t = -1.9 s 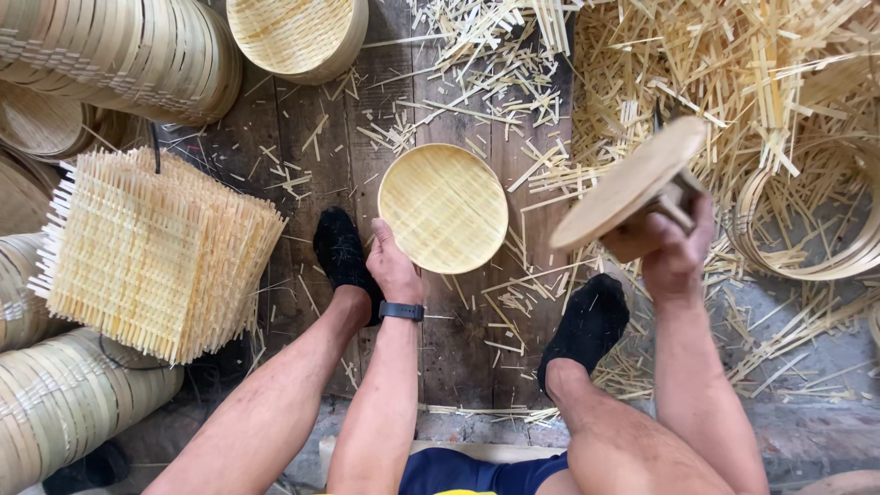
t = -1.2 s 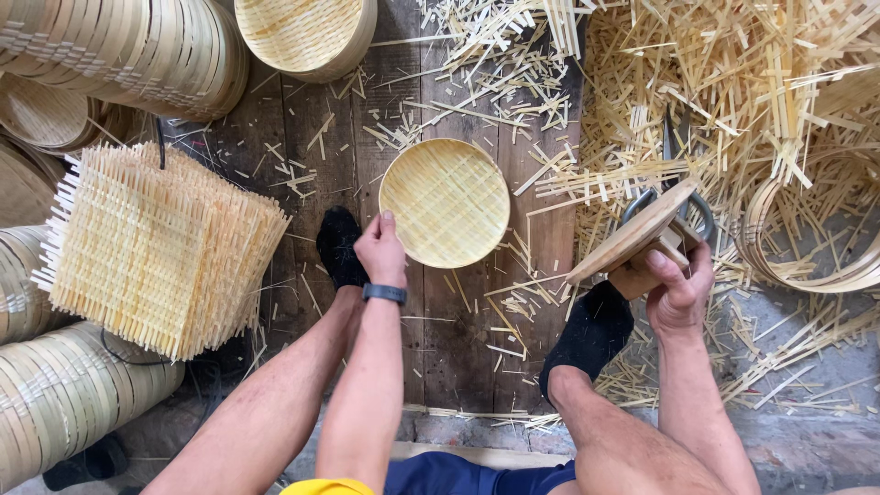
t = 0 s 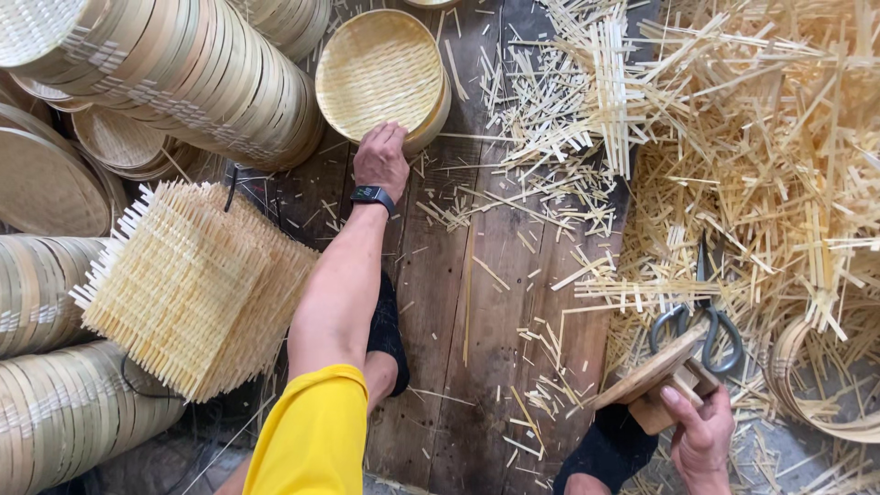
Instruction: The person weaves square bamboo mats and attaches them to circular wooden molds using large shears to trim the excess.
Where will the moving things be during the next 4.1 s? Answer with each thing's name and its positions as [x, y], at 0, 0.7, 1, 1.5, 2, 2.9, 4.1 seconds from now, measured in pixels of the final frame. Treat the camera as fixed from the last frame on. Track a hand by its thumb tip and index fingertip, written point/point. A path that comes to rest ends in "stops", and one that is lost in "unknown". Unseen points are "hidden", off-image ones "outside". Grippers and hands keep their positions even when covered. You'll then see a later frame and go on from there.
round wooden mold: [660, 371] [638, 369] [570, 334] [526, 330] stops
square woven bamboo mat: [172, 292] [172, 292] [172, 292] [172, 292] [173, 293] [207, 281] [62, 323]
left hand: [393, 140]/[404, 129] [433, 159]/[426, 138] [510, 275]/[521, 276] [310, 284]/[295, 237] [215, 342]/[188, 322] [261, 345]/[220, 310] outside
right hand: [674, 394]/[692, 366] [675, 398]/[677, 349] [659, 337]/[609, 317] [584, 382]/[589, 375] [581, 386]/[586, 380] [582, 379]/[587, 372] [584, 386]/[589, 379]

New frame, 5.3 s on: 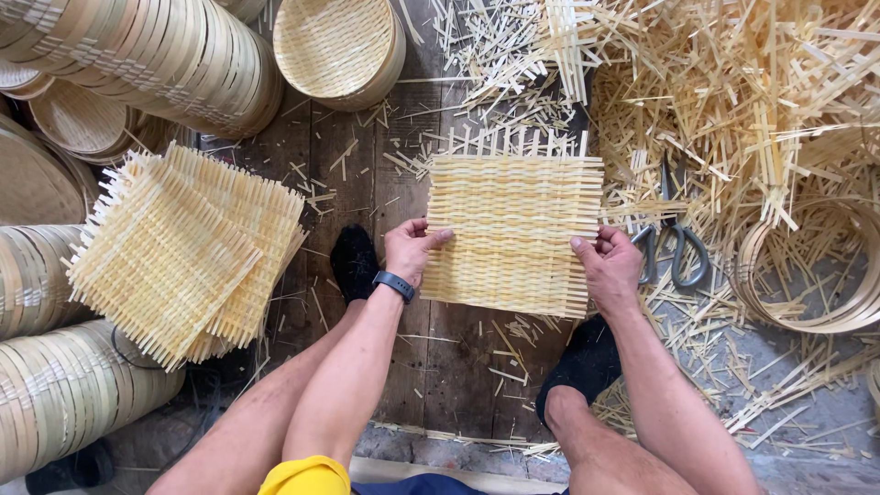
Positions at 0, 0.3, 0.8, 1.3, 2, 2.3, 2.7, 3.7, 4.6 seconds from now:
thin bamboo hoop: hidden hidden hidden hidden [839, 265] outside [793, 250] [624, 351] [534, 268]
left hand: [449, 232]/[437, 221] [449, 230]/[438, 221] [455, 241]/[429, 228] [495, 304]/[494, 305] [557, 362]/[540, 349] [590, 386]/[576, 365] [666, 267]/[682, 250] [519, 223]/[538, 276] [438, 201]/[448, 229]
right hand: [576, 239]/[587, 227] [576, 238]/[587, 226] [570, 245]/[580, 234] [571, 247]/[581, 238] [752, 283]/[757, 286] [821, 284]/[830, 289] [669, 333]/[694, 319] [594, 276]/[621, 236] [650, 209]/[638, 248]

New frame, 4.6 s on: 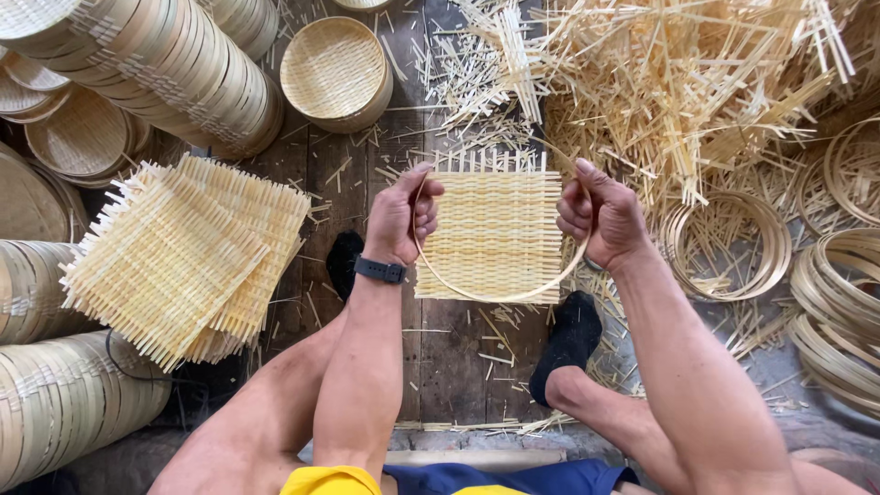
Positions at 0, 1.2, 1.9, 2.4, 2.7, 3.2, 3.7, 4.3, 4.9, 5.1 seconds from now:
square woven bamboo mat: [490, 231] [490, 231] [490, 231] [490, 231] [490, 231] [493, 210] [492, 208] [493, 207] [475, 229] [471, 230]
thin bamboo hoop: [500, 220] [481, 235] [485, 239] [483, 236] [483, 242] [484, 229] [484, 227] [483, 227] [475, 229] [471, 229]
left hand: [419, 170]/[428, 194] [425, 231]/[416, 225] [429, 234]/[420, 229] [427, 231]/[420, 227] [428, 238]/[420, 232] [481, 177]/[482, 168] [477, 173]/[477, 169] [476, 180]/[478, 175] [473, 170]/[468, 180] [471, 171]/[464, 185]
right hand: [583, 162]/[579, 195] [535, 228]/[541, 220] [540, 232]/[546, 229] [536, 233]/[546, 227] [536, 238]/[545, 232] [450, 285]/[454, 230] [449, 285]/[452, 234] [457, 258]/[449, 230] [487, 175]/[485, 177] [487, 170]/[484, 175]

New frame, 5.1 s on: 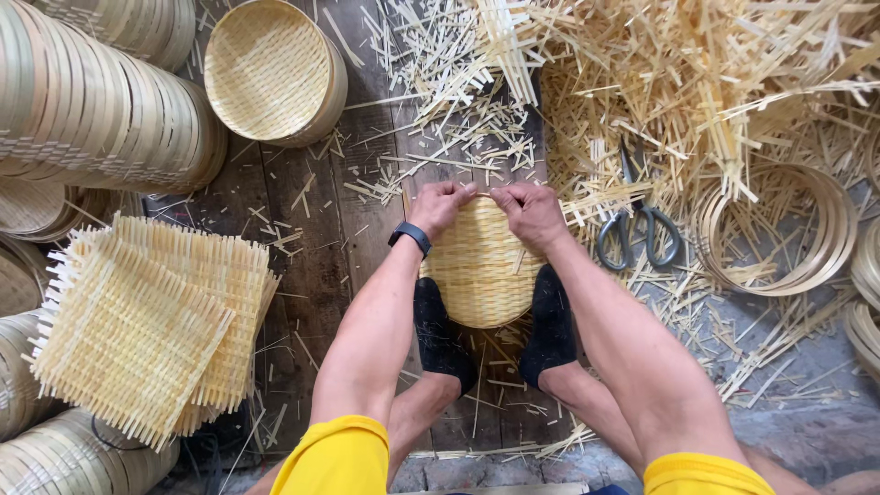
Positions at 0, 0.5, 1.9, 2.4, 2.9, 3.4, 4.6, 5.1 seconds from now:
round wooden mold: hidden hidden [508, 243] [485, 269] [479, 249] [502, 248] [508, 265] [514, 268]
square woven bamboo mat: [481, 264] [483, 266] [528, 231] [487, 267] [480, 249] [503, 249] [503, 266] [510, 270]
thin bamboo hoop: [481, 261] [483, 265] [503, 246] [484, 270] [478, 256] [498, 251] [503, 270] [509, 272]
large metal shears: [635, 212] [635, 212] [635, 212] [635, 212] [635, 214] [643, 245] [576, 250] [567, 233]
left hand: [474, 187]/[468, 202] [470, 190]/[463, 191] [502, 257]/[503, 244] [489, 308]/[460, 276] [517, 266]/[473, 222] [523, 272]/[475, 214] [527, 285]/[495, 224] [525, 295]/[508, 228]
right hand: [494, 194]/[490, 195] [504, 186]/[510, 209] [738, 298]/[750, 282] [629, 276]/[624, 262] [628, 256]/[669, 230] [628, 287]/[655, 276] [586, 281]/[622, 261] [581, 250]/[613, 237]

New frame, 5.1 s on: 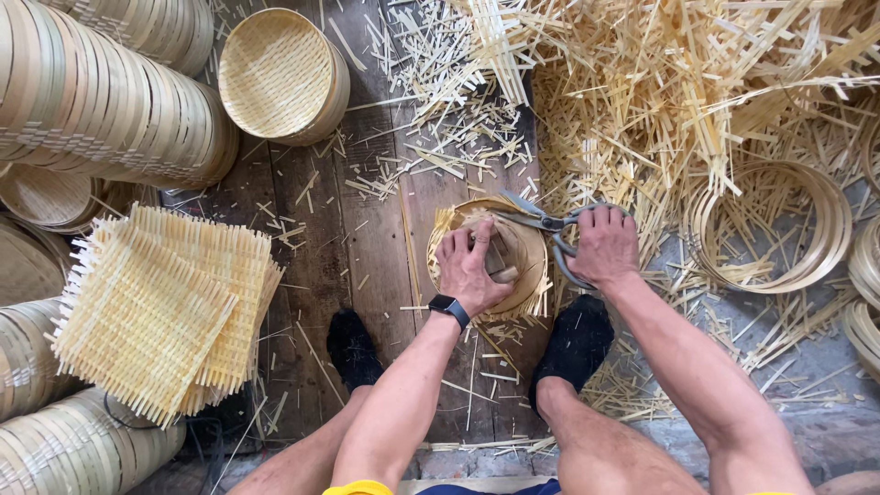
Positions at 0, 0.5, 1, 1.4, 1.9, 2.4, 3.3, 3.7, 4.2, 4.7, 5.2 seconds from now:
large metal shears: [554, 227] [552, 226] [558, 229] [560, 231] [561, 227] [568, 233] [558, 234] [557, 234] [564, 233] [563, 232] [562, 243]
left hand: [507, 280]/[488, 215] [494, 294]/[504, 226] [484, 264]/[476, 214] [517, 255]/[463, 219] [517, 275]/[490, 226] [515, 287]/[500, 233] [517, 279]/[486, 222] [510, 294]/[502, 228] [510, 289]/[494, 221] [522, 271]/[479, 220] [526, 273]/[480, 220]
right hand: [563, 239]/[593, 226] [567, 243]/[591, 222] [564, 251]/[598, 223] [580, 243]/[600, 230] [571, 242]/[600, 227] [578, 258]/[610, 229] [574, 238]/[595, 235] [571, 235]/[590, 233] [596, 237]/[604, 235] [589, 239]/[607, 235] [574, 273]/[604, 250]

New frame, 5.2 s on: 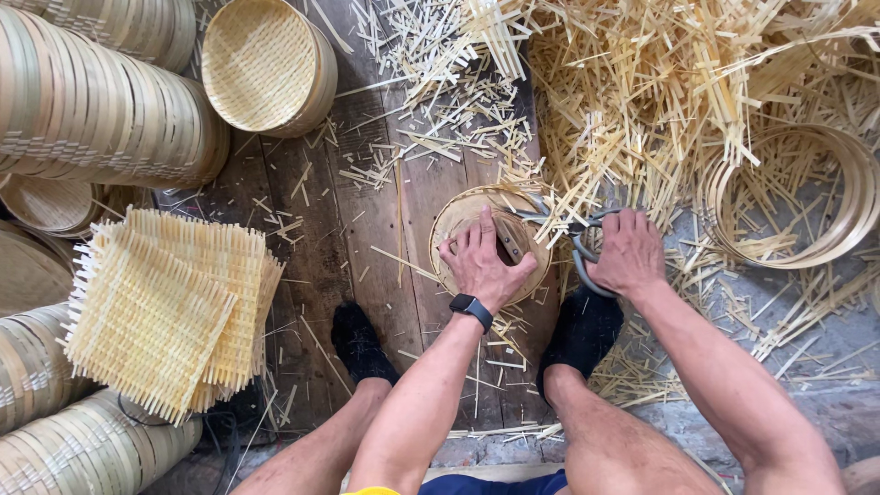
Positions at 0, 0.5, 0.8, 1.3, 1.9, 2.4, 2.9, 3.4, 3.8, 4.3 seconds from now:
round wooden mold: [499, 243] [501, 245] [500, 248] [500, 253] [507, 264] [507, 264] [508, 263] [511, 265] [512, 230] [508, 233]
square woven bamboo mat: [491, 243] [492, 245] [492, 248] [491, 253] [510, 262] [510, 262] [508, 262] [511, 265] [512, 230] [508, 233]
thin bamboo hoop: [490, 245] [492, 246] [491, 249] [491, 254] [509, 261] [512, 263] [509, 262] [512, 265] [513, 231] [509, 234]
large metal shears: [571, 224] [561, 212] [587, 209] [592, 207] [636, 200] stops
left hand: [532, 258]/[482, 204] [531, 262]/[488, 205] [524, 277]/[503, 213] [512, 295]/[518, 236] [497, 207]/[480, 196] [501, 204]/[491, 204] [455, 242]/[445, 239] [457, 261]/[449, 260] [484, 275]/[486, 267] [480, 273]/[481, 268]
right hand: [583, 256]/[615, 230] [577, 233]/[605, 208] [601, 226]/[628, 215] [617, 221]/[632, 221] [565, 249]/[574, 244] [555, 245]/[563, 246] [702, 139]/[690, 124] [563, 263]/[564, 266] [557, 256]/[553, 261] [555, 256]/[555, 267]

